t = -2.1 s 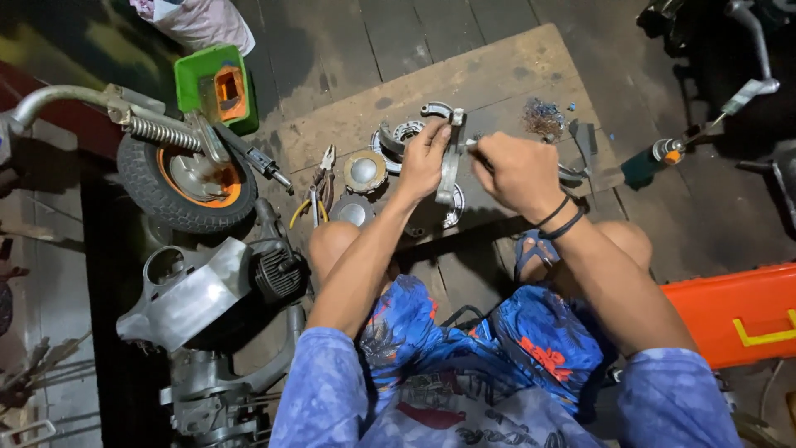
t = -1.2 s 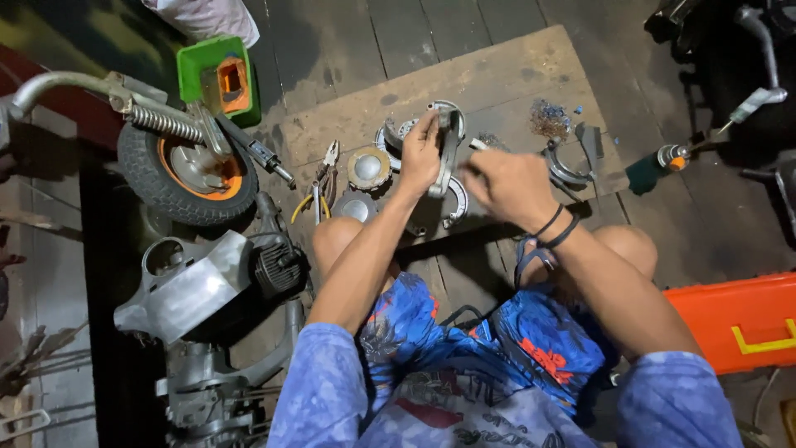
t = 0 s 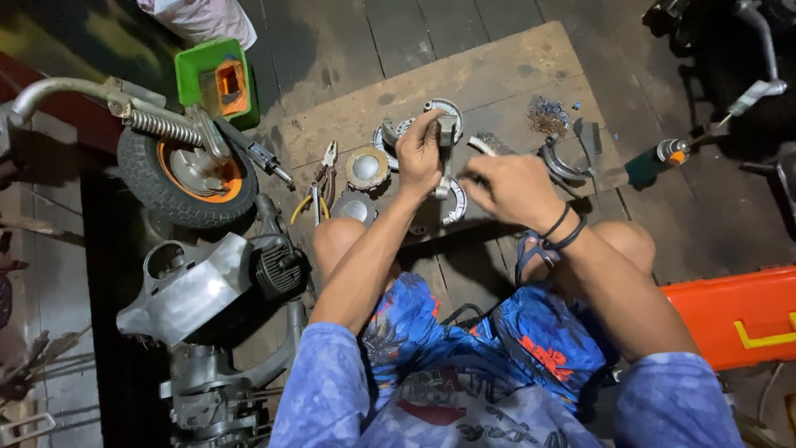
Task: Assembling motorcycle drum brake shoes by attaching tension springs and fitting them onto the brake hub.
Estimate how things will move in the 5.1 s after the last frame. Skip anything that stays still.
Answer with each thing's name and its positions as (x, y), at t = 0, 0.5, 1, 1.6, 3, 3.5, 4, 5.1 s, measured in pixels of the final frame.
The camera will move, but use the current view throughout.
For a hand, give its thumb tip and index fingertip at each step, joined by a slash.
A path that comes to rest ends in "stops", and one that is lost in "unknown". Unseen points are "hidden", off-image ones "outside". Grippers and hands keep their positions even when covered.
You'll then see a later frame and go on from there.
curved grey metal brake shoe: (445, 147) (444, 147) (442, 149) (453, 150) (453, 159) (453, 172) stops
small thin metal scraper blade: (458, 175) (456, 177) (460, 183) (483, 142) (503, 129) (491, 141) (486, 146) (486, 146)
left hand: (431, 121)/(446, 111) (431, 121)/(443, 110) (429, 125)/(439, 113) (462, 132)/(461, 134) (460, 138)/(456, 132) (465, 142)/(454, 144) (474, 149)/(458, 148) (473, 153)/(459, 152)
right hand: (468, 184)/(477, 184) (466, 178)/(474, 186) (467, 190)/(476, 186) (490, 144)/(494, 139) (506, 137)/(517, 129) (502, 148)/(509, 147) (495, 152)/(507, 155) (499, 155)/(509, 152)

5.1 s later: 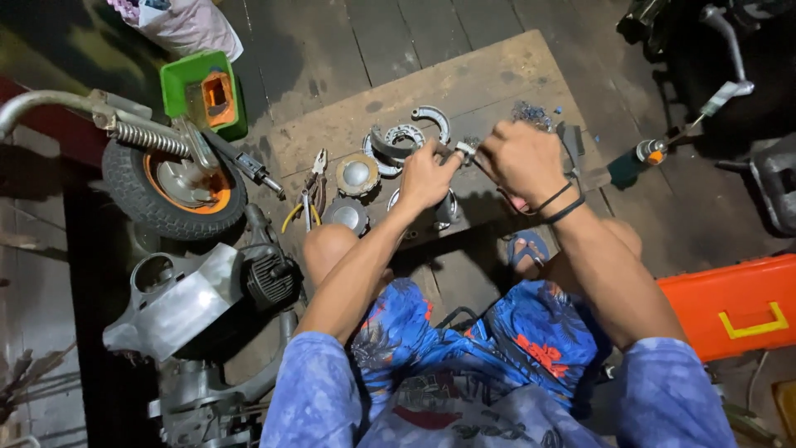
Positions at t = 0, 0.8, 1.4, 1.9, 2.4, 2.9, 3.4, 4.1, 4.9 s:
small thin metal scraper blade: (474, 151) (498, 131) (495, 125) (515, 115) (505, 125) (504, 130) (506, 131) (504, 129) (499, 129)
left hand: (461, 157)/(448, 157) (447, 144)/(438, 148) (448, 142)/(446, 143) (460, 150)/(454, 144) (459, 155)/(455, 148) (457, 155)/(455, 149) (459, 154)/(456, 149) (459, 154)/(458, 148) (452, 151)/(452, 147)
right hand: (487, 159)/(496, 156) (505, 134)/(511, 135) (502, 129)/(505, 127) (522, 119)/(536, 116) (514, 127)/(525, 122) (512, 132)/(520, 125) (511, 132)/(517, 127) (508, 132)/(524, 127) (506, 129)/(514, 123)

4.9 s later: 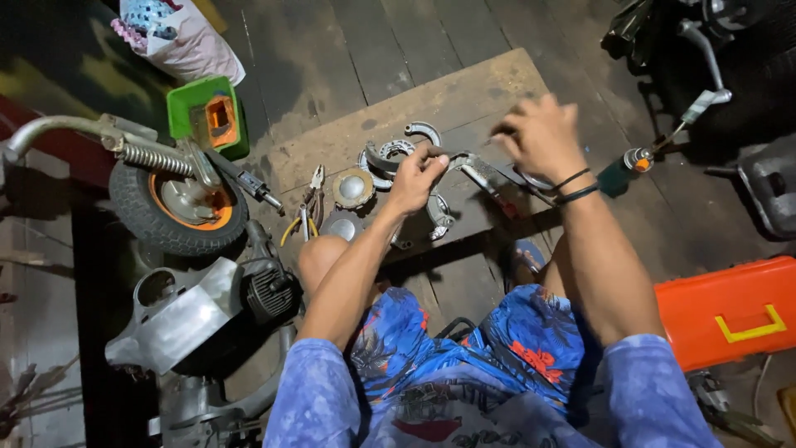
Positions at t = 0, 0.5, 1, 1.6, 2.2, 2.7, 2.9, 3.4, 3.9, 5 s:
curved grey metal brake shoe: (432, 174) (423, 158) (430, 163) (431, 158) (435, 159) (436, 154) (437, 159) (442, 161) (442, 122) (434, 136)
small thin metal scraper blade: (491, 138) (497, 120) (471, 133) (456, 134) (460, 132) (469, 133) (480, 122) (489, 117) (483, 139) (505, 115)
left hand: (446, 160)/(446, 156) (432, 161)/(421, 145) (439, 169)/(432, 150) (444, 164)/(429, 150) (449, 166)/(435, 151) (448, 160)/(435, 140) (451, 162)/(440, 141) (456, 168)/(446, 148) (457, 155)/(464, 155) (444, 140)/(434, 135)
right hand: (497, 138)/(505, 132) (507, 120)/(512, 112) (474, 140)/(483, 134) (454, 139)/(465, 136) (461, 135)/(470, 132) (473, 138)/(479, 132) (483, 123)/(501, 123) (491, 120)/(507, 118) (466, 150)/(493, 159) (503, 121)/(506, 123)

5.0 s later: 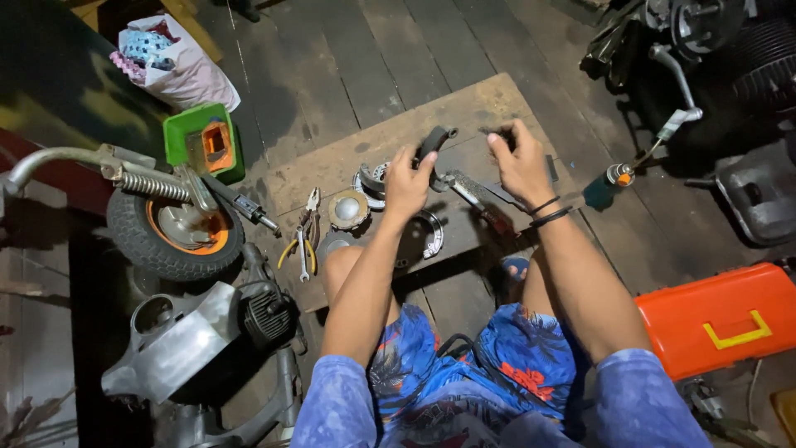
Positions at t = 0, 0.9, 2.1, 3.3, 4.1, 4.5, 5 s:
curved grey metal brake shoe: (425, 152) (441, 168) (440, 169) (439, 168) (437, 164) (435, 167) (437, 159)
small thin metal scraper blade: (493, 131) (479, 143) (475, 141) (473, 145) (472, 144) (472, 150) (507, 125)
left hand: (435, 155)/(425, 150) (443, 165)/(440, 156) (442, 162)/(439, 157) (444, 161)/(437, 154) (442, 164)/(435, 156) (439, 164)/(430, 157) (447, 169)/(435, 149)
right hand: (491, 137)/(494, 139) (469, 147)/(486, 149) (471, 140)/(485, 147) (469, 146)/(485, 153) (468, 144)/(485, 151) (461, 150)/(482, 157) (503, 129)/(515, 134)

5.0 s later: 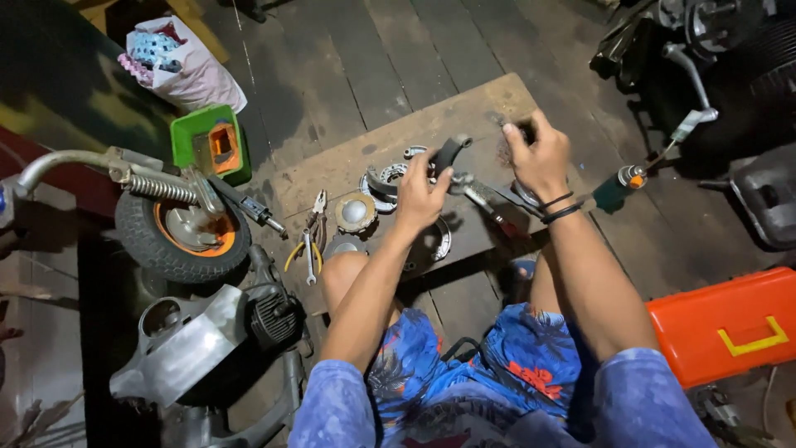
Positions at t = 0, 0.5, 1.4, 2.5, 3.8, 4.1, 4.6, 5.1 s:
curved grey metal brake shoe: (440, 159) (443, 165) (443, 172) (438, 168) (425, 159) (431, 152) (414, 169) (398, 162)
small thin metal scraper blade: (510, 124) (485, 139) (483, 152) (478, 155) (486, 153) (487, 134) (459, 156) (446, 168)
left hand: (450, 169)/(438, 149) (459, 174)/(446, 153) (459, 181)/(448, 162) (449, 186)/(450, 171) (451, 169)/(455, 175) (433, 162)/(404, 127) (392, 140)/(396, 140) (371, 134)/(390, 147)
right hand: (507, 129)/(518, 134) (486, 140)/(490, 139) (481, 151)/(503, 161) (485, 155)/(501, 161) (468, 156)/(494, 172) (476, 144)/(490, 161) (454, 167)/(460, 166) (450, 170)/(455, 166)

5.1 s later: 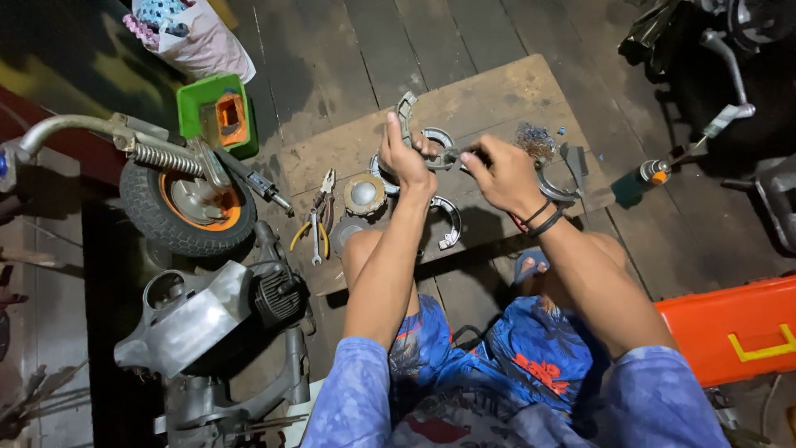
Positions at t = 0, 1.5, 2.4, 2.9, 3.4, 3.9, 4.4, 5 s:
curved grey metal brake shoe: (412, 144) (412, 145) (414, 148) (415, 145) (417, 146) (422, 142) stops
small thin metal scraper blade: (461, 153) (458, 156) (468, 155) (463, 155) (465, 157) (474, 151) (471, 156) (494, 144)
left hand: (385, 113)/(405, 128) (386, 118)/(405, 125) (390, 115)/(406, 131) (392, 113)/(408, 126) (396, 113)/(411, 126) (404, 110)/(418, 118) (409, 115)/(421, 131) (412, 113)/(422, 127)
right hand: (466, 156)/(471, 151) (464, 157)/(469, 153) (471, 154)/(487, 152) (465, 157)/(480, 157) (469, 157)/(482, 157) (476, 155)/(486, 151) (472, 159)/(486, 158) (491, 149)/(510, 148)

